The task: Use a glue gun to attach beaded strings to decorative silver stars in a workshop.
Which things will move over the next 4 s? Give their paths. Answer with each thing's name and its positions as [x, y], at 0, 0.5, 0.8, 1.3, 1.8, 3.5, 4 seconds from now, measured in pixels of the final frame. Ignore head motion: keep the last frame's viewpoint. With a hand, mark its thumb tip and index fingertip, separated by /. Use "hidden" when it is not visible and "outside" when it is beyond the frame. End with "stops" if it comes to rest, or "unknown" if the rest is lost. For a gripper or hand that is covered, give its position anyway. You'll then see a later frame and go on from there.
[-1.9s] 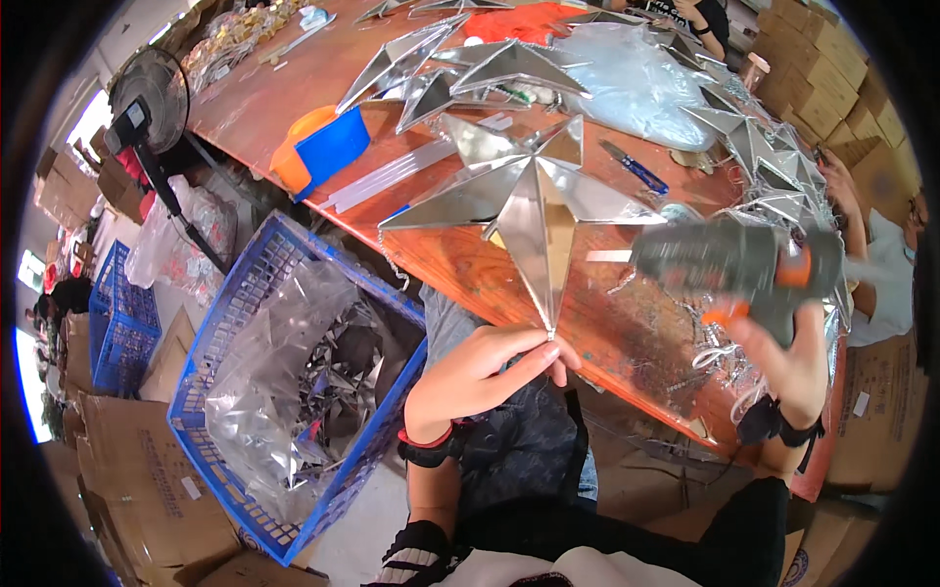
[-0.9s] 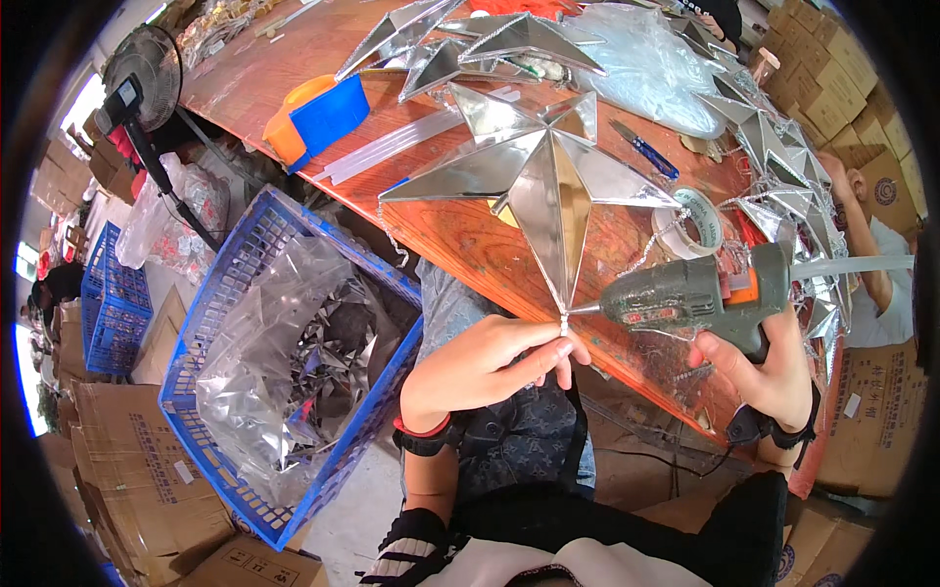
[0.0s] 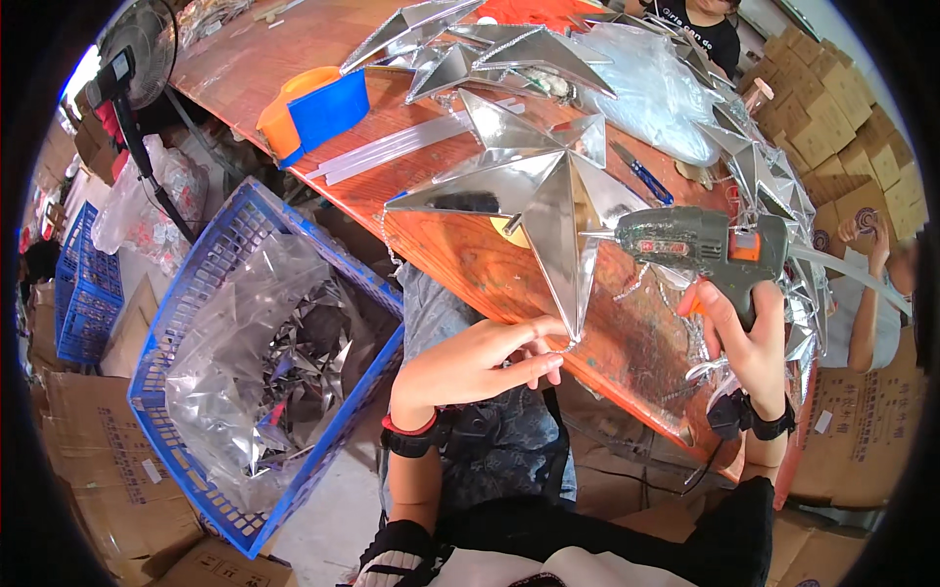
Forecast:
green hot glue gun: [702, 247] [701, 209] [682, 154] [681, 155] [733, 184] [742, 246] [742, 246]
silver beaded string: hidden hidden hidden hidden hidden [580, 414] [686, 426]
left hand: [555, 364]/[569, 336] [557, 361]/[572, 337] [555, 357]/[571, 336] [553, 355]/[574, 335] [542, 346]/[558, 348] [558, 406]/[584, 420] [536, 291]/[577, 303]
right hand: [701, 285]/[695, 310] [704, 249]/[703, 274] [693, 197]/[690, 214] [688, 202]/[694, 226] [737, 220]/[735, 226] [633, 511]/[630, 501] [743, 431]/[729, 435]

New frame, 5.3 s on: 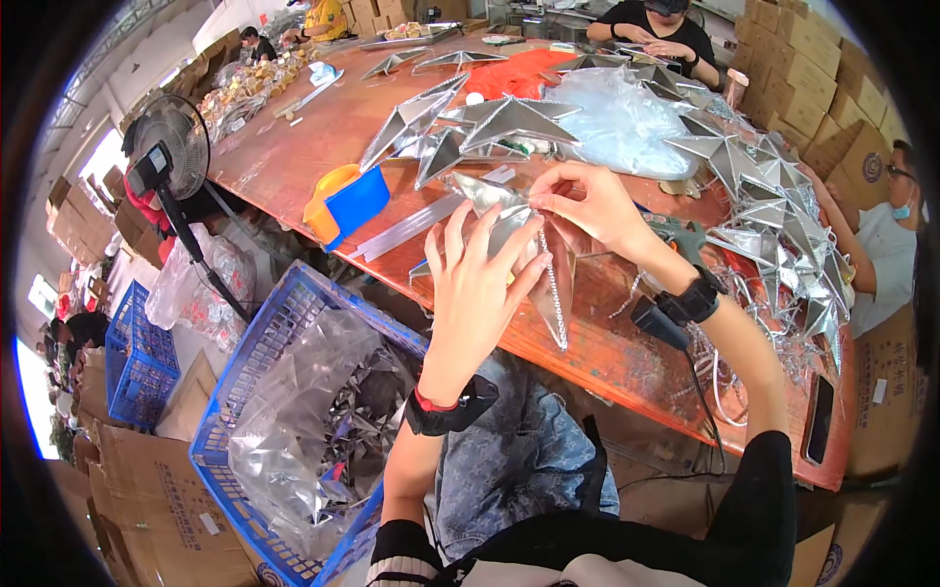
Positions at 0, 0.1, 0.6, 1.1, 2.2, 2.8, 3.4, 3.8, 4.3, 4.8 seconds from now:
silver star: [526, 229] [525, 229] [527, 229] [529, 227] [530, 227] [520, 218] [486, 226] [499, 235] [509, 233] [511, 232]
silver beaded string: [552, 282] [552, 282] [552, 282] [553, 281] [544, 275] [467, 240] [429, 247] [436, 240] [441, 241] [443, 240]
left hand: [538, 261]/[535, 224] [542, 261]/[534, 222] [541, 258]/[533, 220] [539, 256]/[535, 220] [562, 307]/[513, 277] [464, 271]/[435, 237] [427, 282]/[395, 251] [421, 271]/[409, 242] [430, 274]/[414, 241] [404, 295]/[403, 274]
right hand: [539, 200]/[536, 197] [538, 200]/[536, 197] [549, 200]/[540, 194] [551, 203]/[540, 197] [663, 268]/[675, 278] [656, 311]/[662, 320] [673, 281]/[683, 309] [670, 280]/[676, 298] [678, 254]/[674, 268] [672, 270]/[673, 266]

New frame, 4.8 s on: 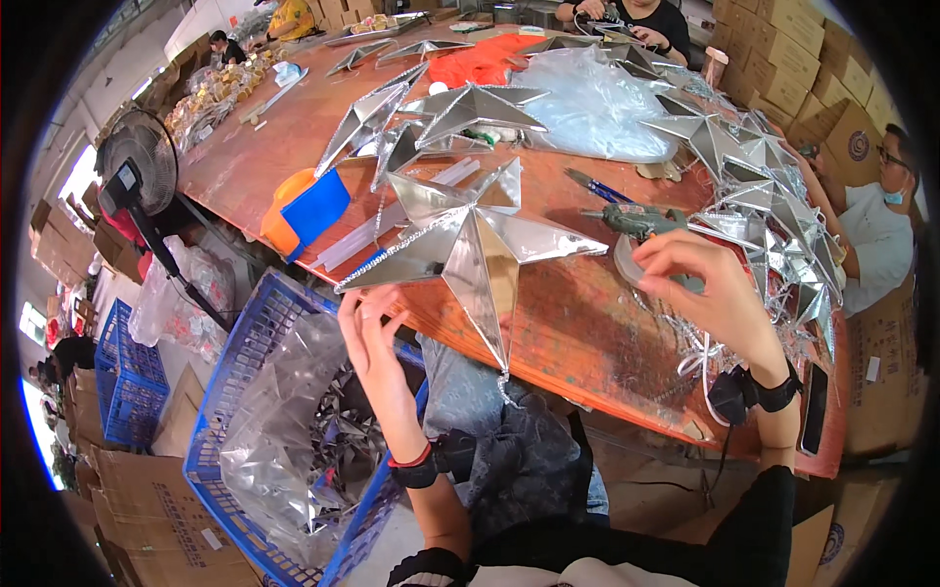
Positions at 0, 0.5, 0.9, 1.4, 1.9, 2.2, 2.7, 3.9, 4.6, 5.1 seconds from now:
green hot glue gun: [646, 222] [646, 222] [651, 232] [680, 166] [704, 187] [700, 191] [698, 194] [635, 329] [633, 330] [611, 267]
left hand: [364, 308]/[363, 285] [376, 320]/[399, 312] [504, 363]/[511, 360] [515, 378]/[521, 384] [515, 387]/[525, 380] [514, 387]/[522, 381] [518, 390]/[525, 388] [527, 388]/[541, 395] stops
right hand: [651, 268]/[652, 264] [691, 244]/[690, 245] [661, 258]/[689, 271] [698, 216]/[697, 193] [717, 251]/[721, 239] [714, 252]/[718, 240] [710, 257]/[715, 243] [660, 364]/[652, 324] [660, 366]/[650, 323] [645, 291]/[629, 276]

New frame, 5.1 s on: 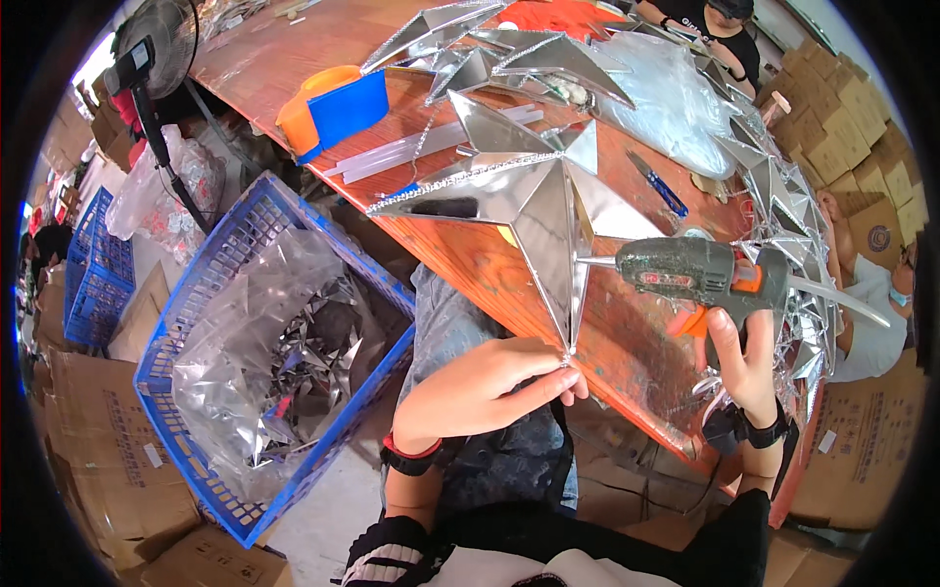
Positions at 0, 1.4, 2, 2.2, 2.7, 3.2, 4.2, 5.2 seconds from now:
green hot glue gun: [702, 274] [678, 164] [678, 173] [686, 197] [728, 224] [722, 255] stops
silver beaded string: [568, 364] [571, 362] [573, 361] [570, 361] [562, 366] [531, 381] [510, 414] [531, 407]
left hand: [568, 382]/[570, 388] [574, 374]/[572, 388] [569, 379]/[576, 383] [567, 378]/[574, 382] [565, 390]/[553, 397] [517, 418]/[510, 425] [516, 499]/[528, 502] [541, 424]/[575, 434]
right hand: [713, 308]/[694, 285] [692, 197]/[683, 235] [692, 207]/[684, 247] [696, 238]/[690, 276] [725, 240]/[729, 263] [751, 263]/[748, 260] [617, 377]/[610, 362] [603, 496]/[576, 486]

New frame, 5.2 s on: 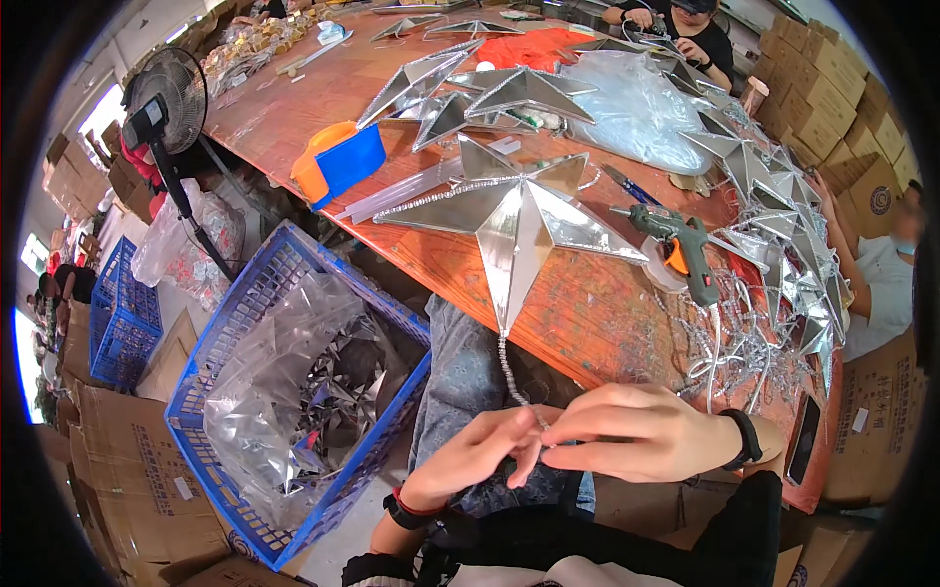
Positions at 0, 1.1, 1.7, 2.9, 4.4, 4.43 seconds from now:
silver beaded string: [515, 393] [539, 250] [537, 259] [537, 264] [490, 244] [483, 243]
left hand: [527, 409]/[567, 423] [516, 286]/[563, 289] [503, 286]/[507, 264] [528, 231]/[530, 202] [496, 291]/[458, 256] [486, 288]/[450, 253]
right hand: [590, 472]/[557, 458] [544, 157]/[544, 151] [539, 178]/[536, 171] [540, 178]/[539, 170] [633, 351]/[636, 349] [634, 351]/[636, 349]

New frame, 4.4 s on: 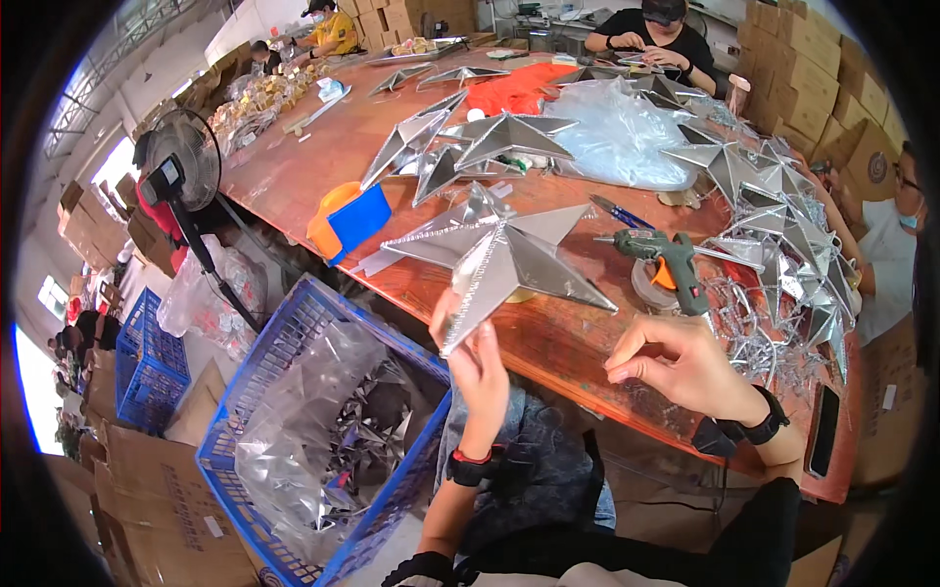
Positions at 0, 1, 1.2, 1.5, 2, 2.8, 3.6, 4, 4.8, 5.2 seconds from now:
green hot glue gun: [662, 255] [662, 255] [662, 255] [662, 255] [662, 255] [662, 255] [663, 247] [694, 219] [635, 327] [631, 326]
silver beaded string: [438, 232] [454, 201] stops
silver beaded string: [473, 286] [430, 251] stops
silver beaded string: hidden [536, 331] [536, 331] [536, 331] [536, 331] [518, 346] [505, 377] [506, 374] [503, 360] [501, 360]
left hand: [487, 325]/[452, 297] [408, 286]/[406, 264] [407, 278]/[412, 254] [388, 302]/[394, 277] [414, 330]/[442, 346] [512, 360]/[523, 387] [514, 357]/[537, 380] [519, 360]/[540, 381] stops
right hand: [619, 367]/[622, 365] [611, 374]/[615, 368] [609, 383]/[601, 378] [613, 372]/[594, 362] [596, 478]/[566, 475] [689, 306]/[667, 298] [677, 267]/[693, 263] [694, 269]/[704, 252] [636, 367]/[634, 331] [636, 361]/[633, 325]

